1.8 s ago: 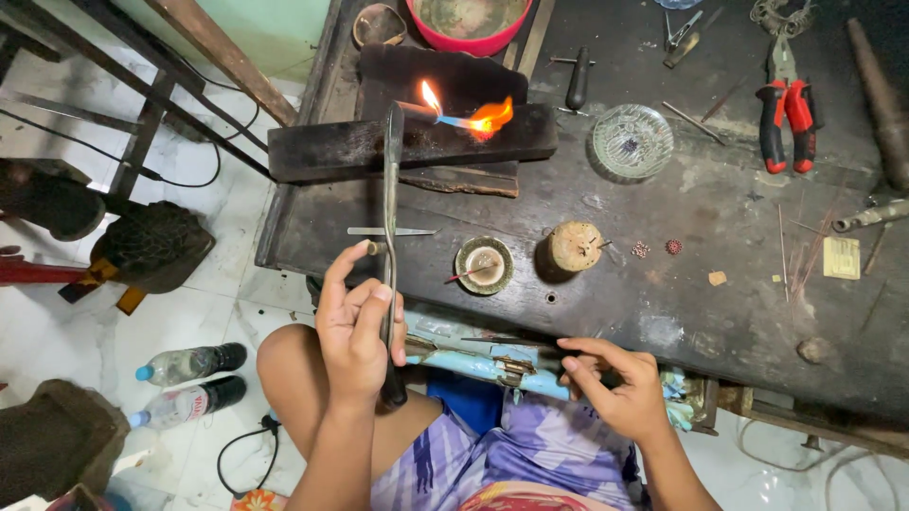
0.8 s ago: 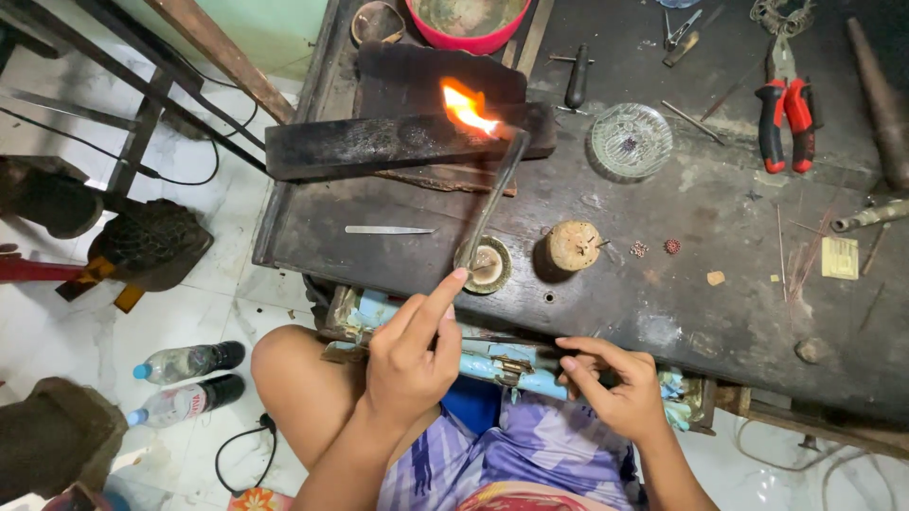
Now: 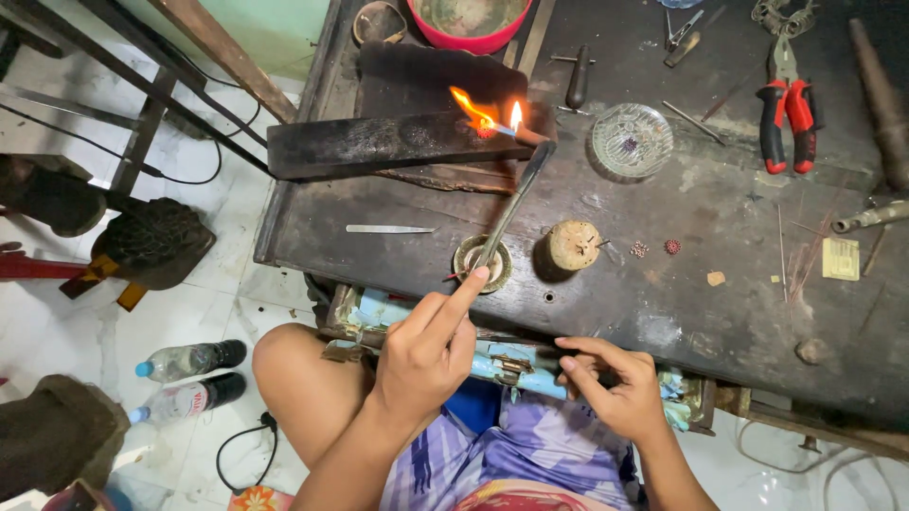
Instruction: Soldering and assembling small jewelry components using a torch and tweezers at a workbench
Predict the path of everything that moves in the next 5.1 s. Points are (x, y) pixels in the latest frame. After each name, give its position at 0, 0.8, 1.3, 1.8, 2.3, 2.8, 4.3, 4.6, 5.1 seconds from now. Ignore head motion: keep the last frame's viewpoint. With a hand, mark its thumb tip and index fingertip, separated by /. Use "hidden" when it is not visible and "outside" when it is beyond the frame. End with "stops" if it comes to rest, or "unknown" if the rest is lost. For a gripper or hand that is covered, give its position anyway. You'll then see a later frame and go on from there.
metal gas torch: (490, 248) (430, 235) (415, 231) (425, 238) outside (273, 88) hidden hidden hidden
light blue tool drawer: (511, 363) (511, 363) (511, 363) (511, 363) (515, 360) (511, 355) (509, 416) stops
left hand: (449, 310)/(479, 272) (418, 288)/(411, 246) (407, 279)/(397, 238) (413, 281)/(403, 234) (62, 301)/outside (239, 143)/(267, 120) (591, 469)/(596, 460) (578, 426)/(582, 414) (580, 415)/(587, 407)
right hand: (565, 361)/(557, 346) (566, 361)/(558, 345) (566, 361)/(558, 345) (568, 372)/(564, 361) (545, 398)/(552, 371) (528, 405)/(534, 358) outside unknown

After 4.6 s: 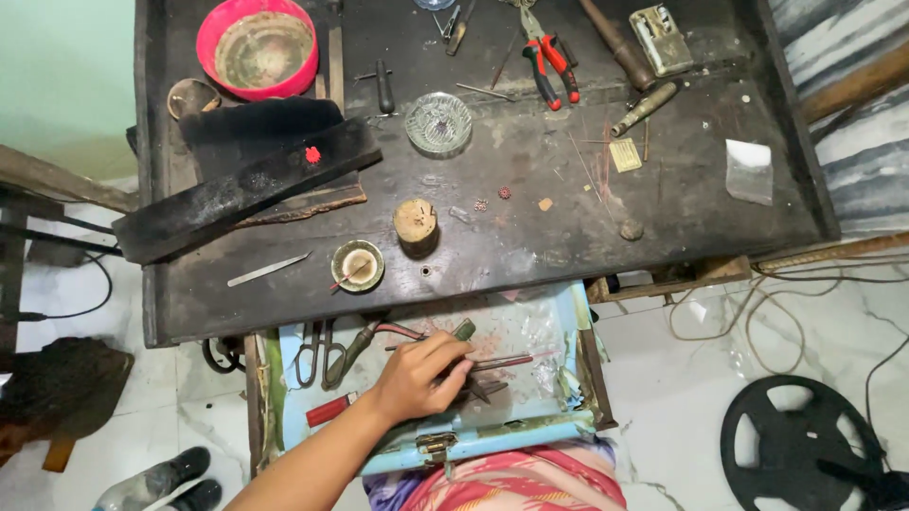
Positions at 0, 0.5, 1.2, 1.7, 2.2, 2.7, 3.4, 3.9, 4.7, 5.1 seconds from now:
steel tweezers: (268, 268) (268, 268) (280, 263) (292, 240) (289, 185) (289, 185) (291, 184) (294, 186) (306, 189) (351, 231)
small flower-shaped jewelry piece: (313, 155) (313, 155) (313, 155) (313, 155) (313, 155) (313, 155) (313, 155) (313, 155) (313, 163) (363, 200)
left hand: (467, 361)/(468, 350) (469, 352)/(473, 344) (274, 282)/(271, 267) (275, 260)/(276, 248) (269, 198)/(268, 192) (269, 201)/(267, 193) (273, 197)/(272, 188) (273, 199)/(275, 193) (283, 205)/(285, 199) (325, 248)/(327, 243)

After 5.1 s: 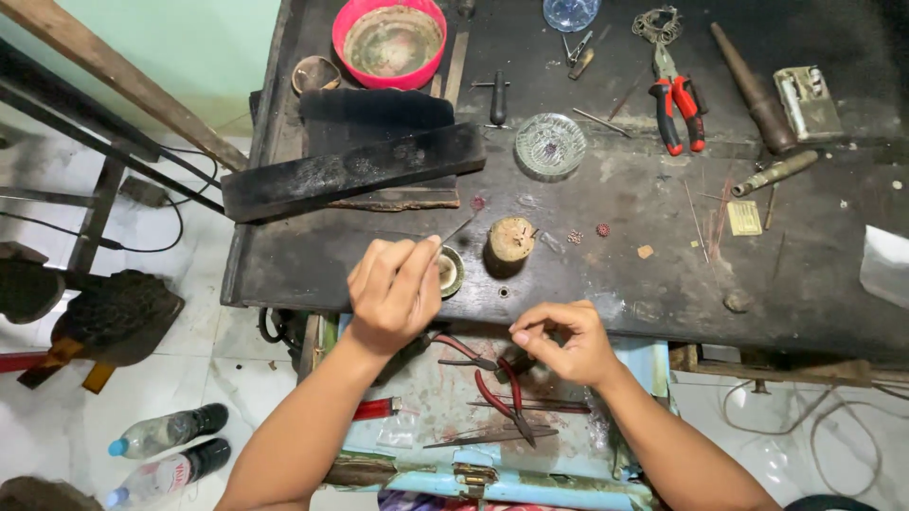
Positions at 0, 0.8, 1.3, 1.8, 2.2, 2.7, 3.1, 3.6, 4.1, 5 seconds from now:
steel tweezers: (452, 233) (425, 222) (432, 206) (442, 211) (438, 198) (391, 37) (384, 55) stops
small flower-shaped jewelry piece: (477, 204) (475, 198) (470, 186) (473, 189) (466, 172) (413, 34) (401, 53) stops
left hand: (434, 246)/(437, 241) (418, 228)/(424, 225) (421, 218)/(419, 210) (427, 220)/(432, 216) (423, 208)/(429, 203) (382, 41)/(384, 42) (374, 57)/(372, 52) (371, 63)/(375, 61) (370, 67)/(376, 68) (373, 67)/(379, 69)
right hand: (514, 332)/(513, 333) (513, 333)/(514, 334) (511, 331)/(513, 333) (512, 333)/(514, 333) (510, 329)/(512, 332) (489, 336)/(505, 335) stops

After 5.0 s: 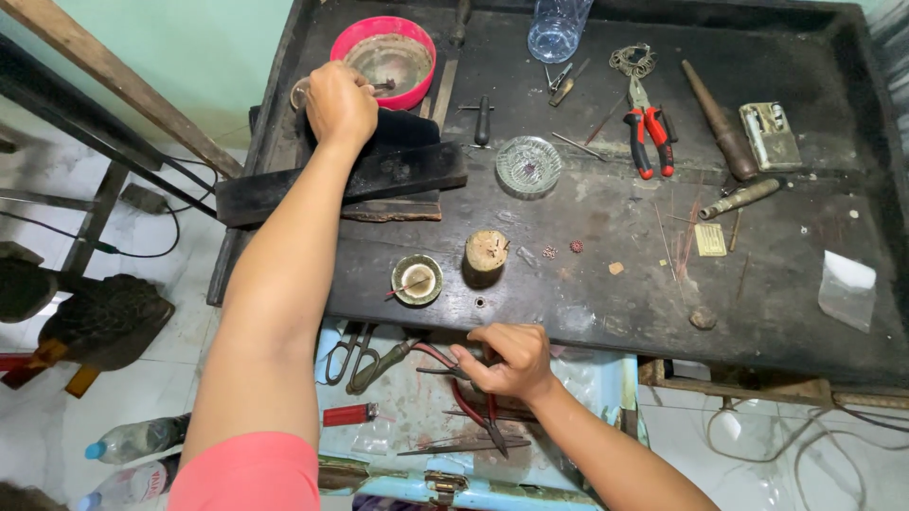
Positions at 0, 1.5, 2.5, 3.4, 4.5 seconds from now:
steel tweezers: (375, 87) (368, 72) (359, 60) (443, 329) (336, 262)
small flower-shaped jewelry piece: (389, 84) (381, 71) (374, 54) (467, 304) (428, 351)
left hand: (363, 91)/(369, 93) (355, 70)/(349, 75) (351, 81)/(340, 91) (406, 357)/(423, 342) (328, 272)/(329, 264)
right hand: (456, 345)/(474, 343) (456, 345)/(475, 343) (455, 346)/(474, 344) (473, 308)/(471, 293) (504, 322)/(509, 310)

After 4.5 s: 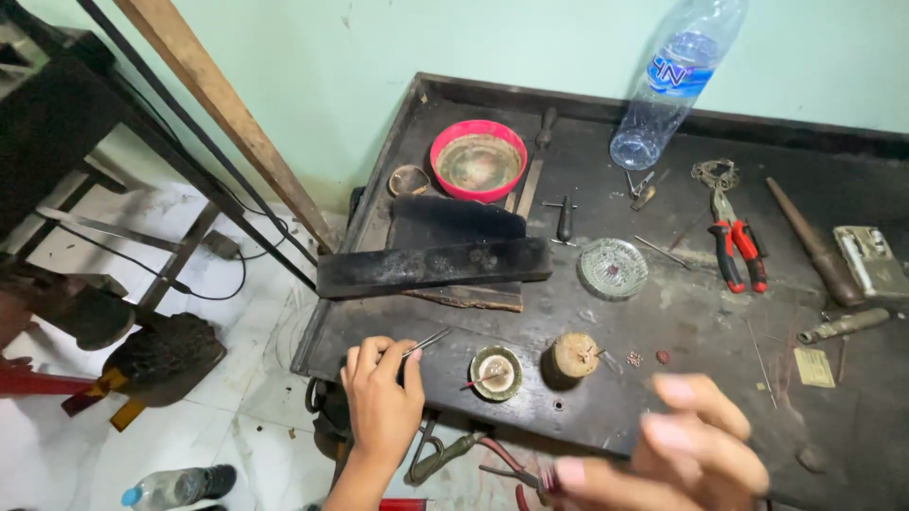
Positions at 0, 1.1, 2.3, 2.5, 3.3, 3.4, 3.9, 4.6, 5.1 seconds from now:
steel tweezers: (422, 345) (433, 362) stops
small flower-shaped jewelry piece: (551, 480) (591, 425) (568, 452) stops
left hand: (414, 354)/(415, 346) (511, 410)/(501, 354) (558, 449)/(561, 447) (557, 448)/(560, 450) (553, 454)/(551, 456) (550, 452)/(548, 454) (542, 450)/(544, 453) (548, 461)/(550, 461) (548, 462)/(552, 462)
right hand: (637, 461)/(647, 451) (594, 433)/(599, 414) (567, 458)/(572, 445) (565, 459)/(569, 449) (565, 469)/(568, 447) (567, 468)/(571, 446) (569, 456)/(569, 447) (568, 465)/(564, 462) (567, 465)/(564, 463)

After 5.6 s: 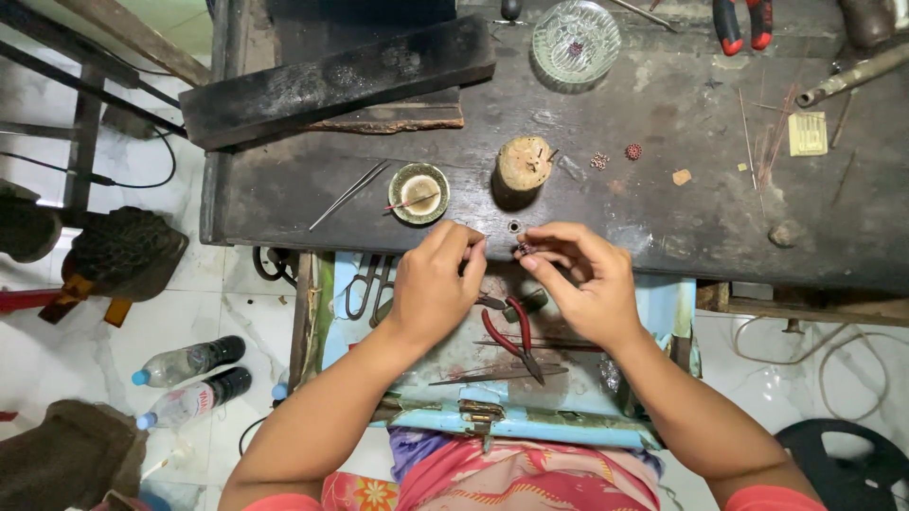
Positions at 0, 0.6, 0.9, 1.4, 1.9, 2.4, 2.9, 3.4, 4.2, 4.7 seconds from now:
small flower-shaped jewelry piece: (523, 251) (514, 260) (513, 268) (511, 277) (507, 276) (514, 273) (515, 274) (526, 261) (519, 262) (513, 272)
left hand: (479, 247)/(479, 245) (499, 263)/(502, 259) (499, 267)/(501, 267) (504, 278)/(502, 278) (497, 278)/(498, 280) (505, 287)/(505, 287) (506, 287)/(505, 289) (501, 277)/(499, 278) (496, 266)/(498, 260) (504, 272)/(504, 271)
right hand: (528, 257)/(530, 238) (516, 268)/(522, 254) (512, 274)/(518, 260) (515, 280)/(518, 270) (517, 276)/(515, 267) (516, 282)/(515, 280) (518, 283)/(517, 284) (528, 265)/(530, 255) (521, 265)/(526, 252) (514, 276)/(518, 267)

